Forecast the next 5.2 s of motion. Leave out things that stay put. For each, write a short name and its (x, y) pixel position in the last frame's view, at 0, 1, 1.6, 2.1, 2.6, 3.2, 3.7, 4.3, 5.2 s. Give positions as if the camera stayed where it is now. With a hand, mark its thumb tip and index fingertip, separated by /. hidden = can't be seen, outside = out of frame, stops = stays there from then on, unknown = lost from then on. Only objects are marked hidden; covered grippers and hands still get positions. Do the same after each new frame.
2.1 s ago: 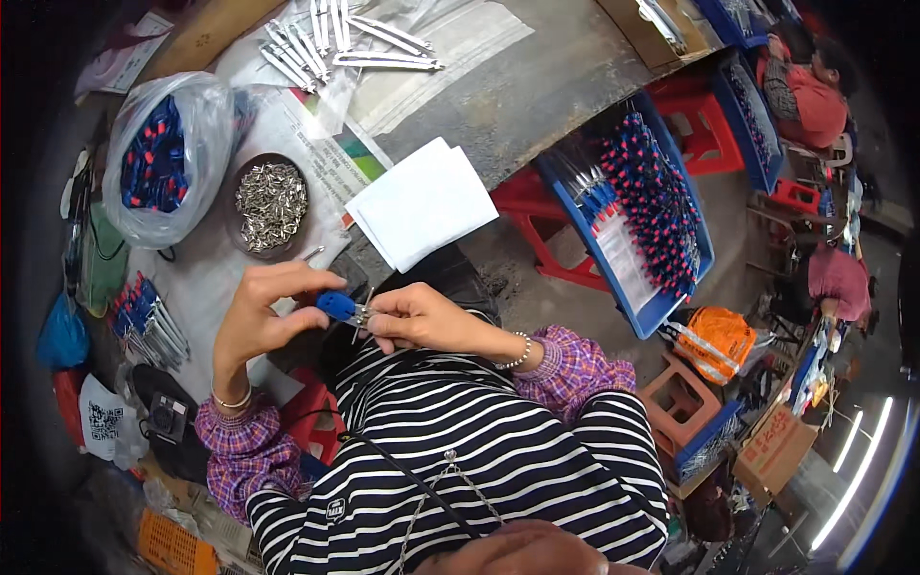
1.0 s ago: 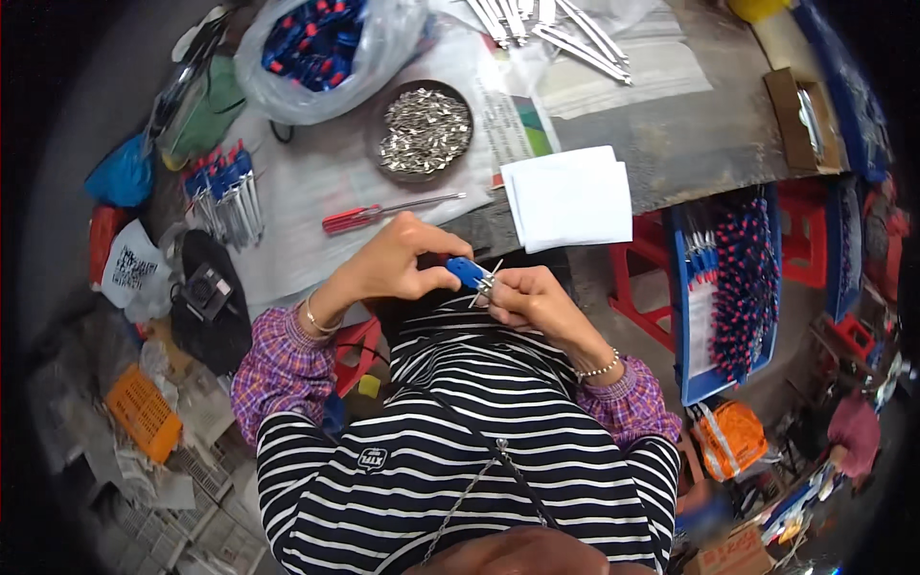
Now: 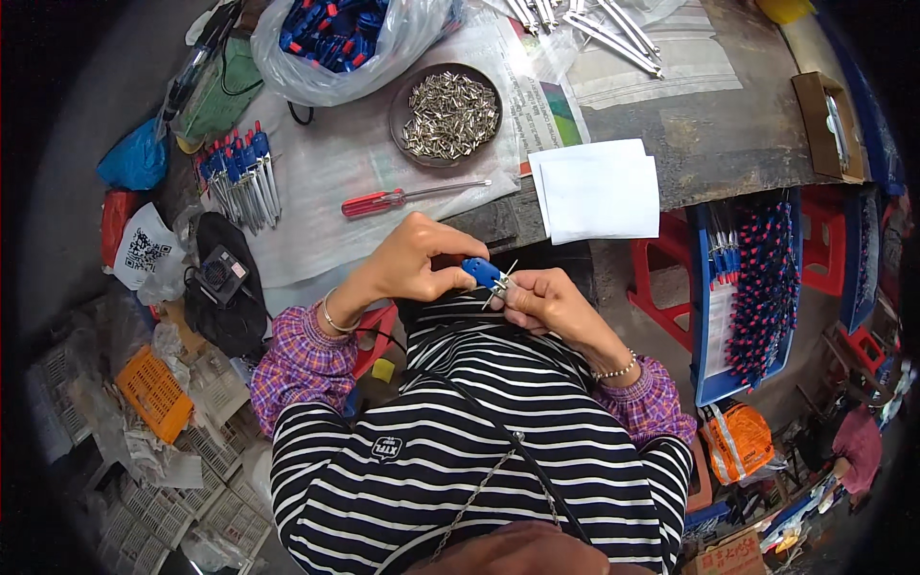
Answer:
drawing compass with blue head and red tip: (497, 283) (496, 282) (492, 280) (493, 282) (495, 282) (519, 259) (520, 255) (528, 244) (523, 257)
left hand: (471, 287)/(482, 262) (470, 285)/(482, 258) (470, 282)/(476, 255) (473, 286)/(480, 259) (468, 285)/(484, 259) (449, 125)/(453, 110) (440, 124)/(447, 114) (478, 214)/(487, 205) (497, 237)/(498, 226)
right hand: (501, 291)/(494, 307) (503, 294)/(496, 310) (500, 292)/(491, 310) (501, 294)/(495, 311) (503, 296)/(494, 309) (524, 274)/(509, 280) (526, 273)/(507, 275) (531, 262)/(514, 262) (528, 277)/(521, 266)

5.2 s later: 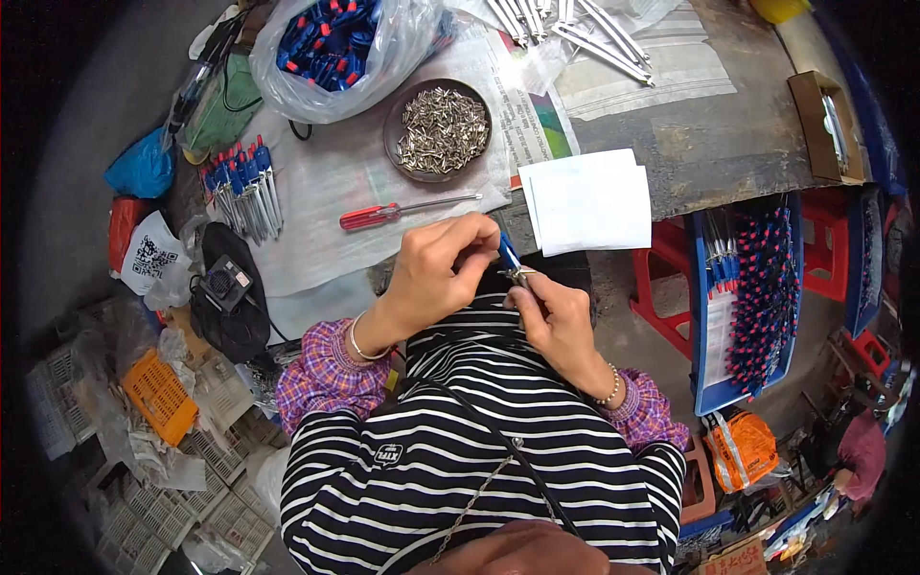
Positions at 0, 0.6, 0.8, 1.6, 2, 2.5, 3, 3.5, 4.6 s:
drawing compass with blue head and red tip: (515, 269) (514, 268) (514, 269) (540, 262) (536, 262) (523, 264) (515, 266) (511, 269) (532, 267)
left hand: (488, 250)/(489, 239) (490, 251)/(492, 216) (489, 251)/(494, 212) (433, 137)/(436, 128) (446, 165)/(450, 150) (496, 245)/(504, 232) (486, 248)/(496, 236) (488, 247)/(501, 237) (440, 229)/(451, 194)
right hand: (520, 289)/(513, 278) (517, 291)/(508, 307) (516, 293)/(502, 300) (532, 282)/(516, 283) (528, 280)/(514, 279) (523, 286)/(516, 287) (520, 291)/(517, 273) (520, 291)/(523, 268) (546, 282)/(529, 286)

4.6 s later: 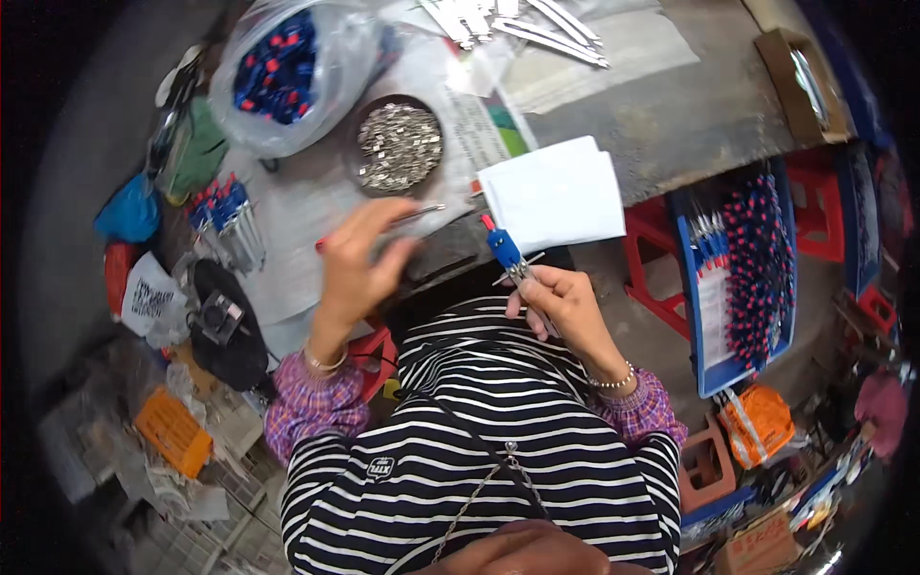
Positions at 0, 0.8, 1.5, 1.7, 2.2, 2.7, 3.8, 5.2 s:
drawing compass with blue head and red tip: (515, 266) (520, 244) (519, 247) (518, 243) (520, 242) (509, 251) (245, 212) (245, 212)
red-handled screwdriver: (395, 220) (474, 227) (496, 220) (467, 218) (448, 224) (370, 228) (364, 236) (364, 236)
left hand: (408, 244)/(413, 208) (478, 243)/(483, 230) (517, 235)/(532, 223) (505, 227)/(512, 212) (487, 233)/(492, 220) (355, 245)/(362, 223) (234, 201)/(225, 183) (217, 174)/(204, 158)
right hand: (521, 283)/(506, 289) (531, 261)/(514, 262) (529, 262)/(514, 269) (531, 260)/(515, 265) (532, 259)/(516, 266) (508, 283)/(489, 273) (466, 313)/(448, 283) (466, 300)/(447, 277)

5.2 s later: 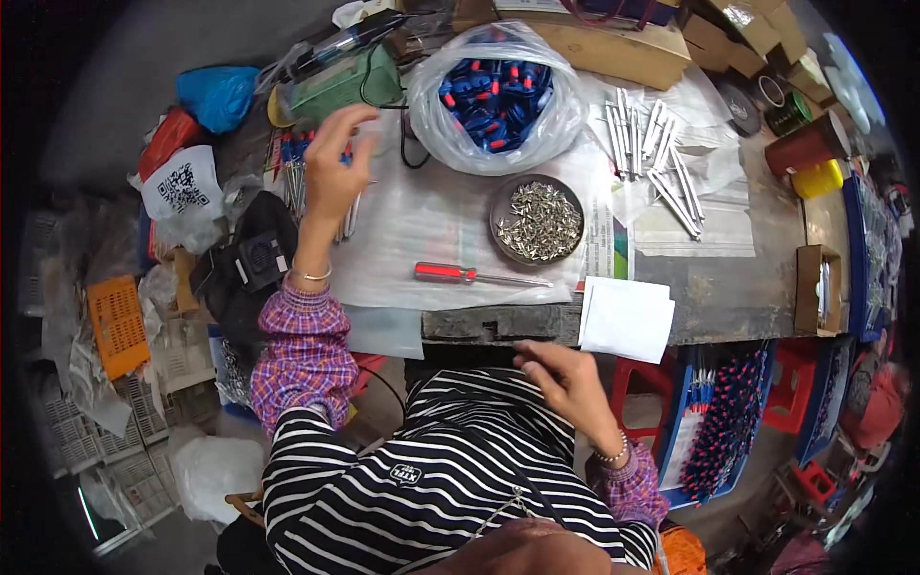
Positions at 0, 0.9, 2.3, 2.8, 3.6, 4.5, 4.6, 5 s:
silver metal compass legs: (674, 204) (674, 204) (685, 232) (570, 311) (561, 317) (557, 319) stops
left hand: (368, 133)/(367, 108) (437, 174)/(452, 162) (507, 254)/(527, 236) (565, 318)/(573, 289) (565, 309)/(569, 290) (562, 313)/(560, 308) (560, 316)/(553, 315) (563, 307)/(566, 298)
right hand: (531, 368)/(523, 343) (567, 205)/(540, 163) (687, 249)/(693, 241) (567, 327)/(577, 313) (552, 339)/(543, 319) (547, 342)/(536, 336) (547, 344)/(535, 339) (545, 344)/(533, 343)

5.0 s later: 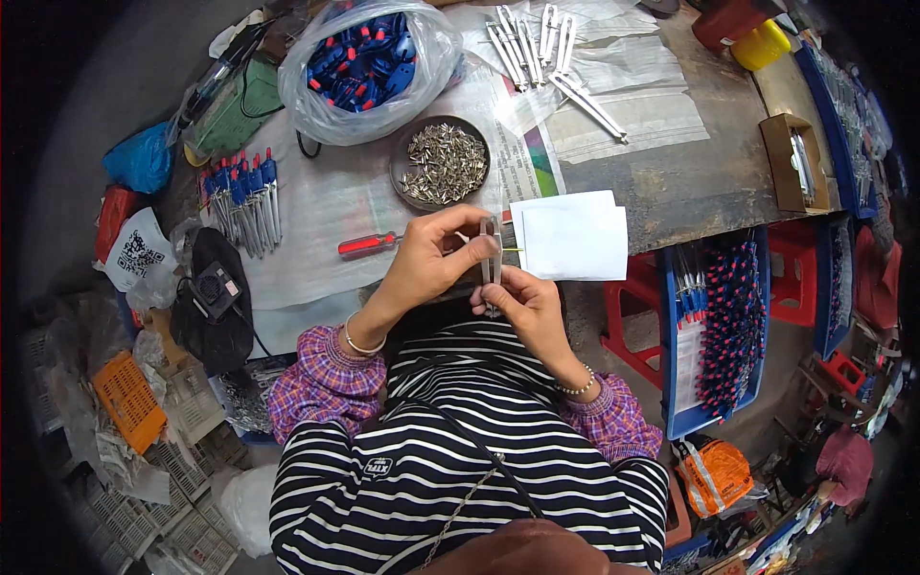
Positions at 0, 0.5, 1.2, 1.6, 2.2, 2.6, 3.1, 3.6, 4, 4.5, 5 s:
red-handled screwdriver: (395, 239) (395, 239) (395, 239) (405, 235) (551, 281) (520, 241) (397, 237) (387, 242) stops
silver metal compass legs: (490, 260) (493, 304) (517, 284) (557, 279) (549, 276) (550, 278) (535, 285) (497, 293) (487, 305) (495, 302) (405, 138)
left hand: (490, 244)/(494, 234) (483, 281)/(486, 277) (471, 267)/(482, 242) (367, 251)/(379, 226) (519, 274)/(516, 273) (530, 260)/(539, 251) (386, 249)/(403, 232) (453, 270)/(469, 244) (464, 292)/(484, 273) (321, 114)/(328, 95) (350, 110)/(349, 85)
right hand: (486, 288)/(476, 289) (505, 309)/(478, 317) (525, 300)/(514, 301) (568, 300)/(570, 283) (557, 301)/(560, 281) (559, 307)/(561, 281) (537, 298)/(522, 294) (499, 306)/(483, 299) (490, 320)/(474, 319) (500, 312)/(489, 315) (432, 147)/(431, 141)

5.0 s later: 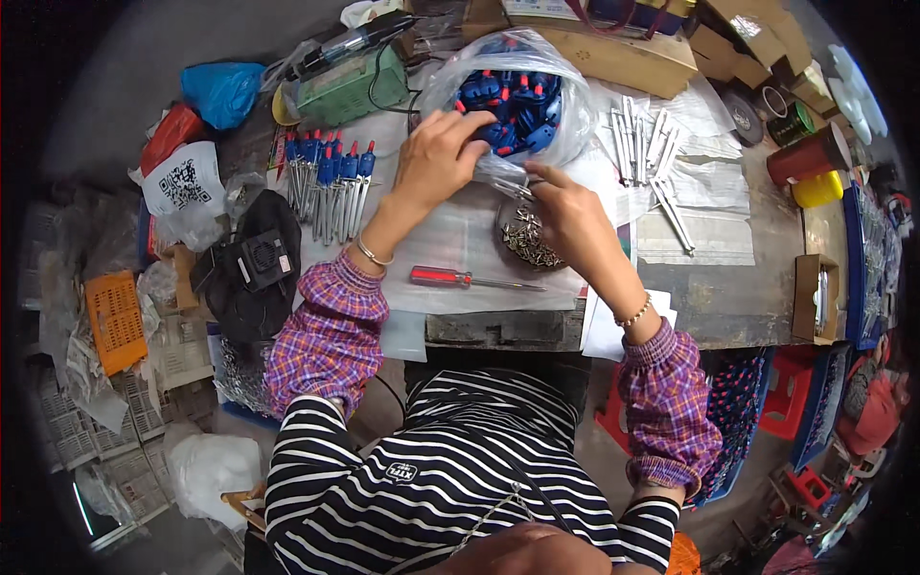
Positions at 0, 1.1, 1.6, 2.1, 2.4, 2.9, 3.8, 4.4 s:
silver metal compass legs: (523, 191) (554, 352) (551, 360) (540, 366) (535, 370) (543, 356) stops
blue plastic compass head with red tip: hidden (541, 315) (544, 331) (529, 341) (523, 350) stops
left hand: (480, 143)/(489, 119) (539, 301)/(545, 302) (539, 320)/(549, 315) (518, 351)/(538, 331) (512, 357)/(530, 342) (515, 352)/(535, 335) unknown
right hand: (544, 209)/(546, 204) (557, 366)/(545, 358) (553, 369)/(542, 363) (542, 371)/(531, 373) (536, 377)/(527, 383) (538, 367)/(547, 349) (540, 371)/(548, 348) (538, 376)/(550, 350)

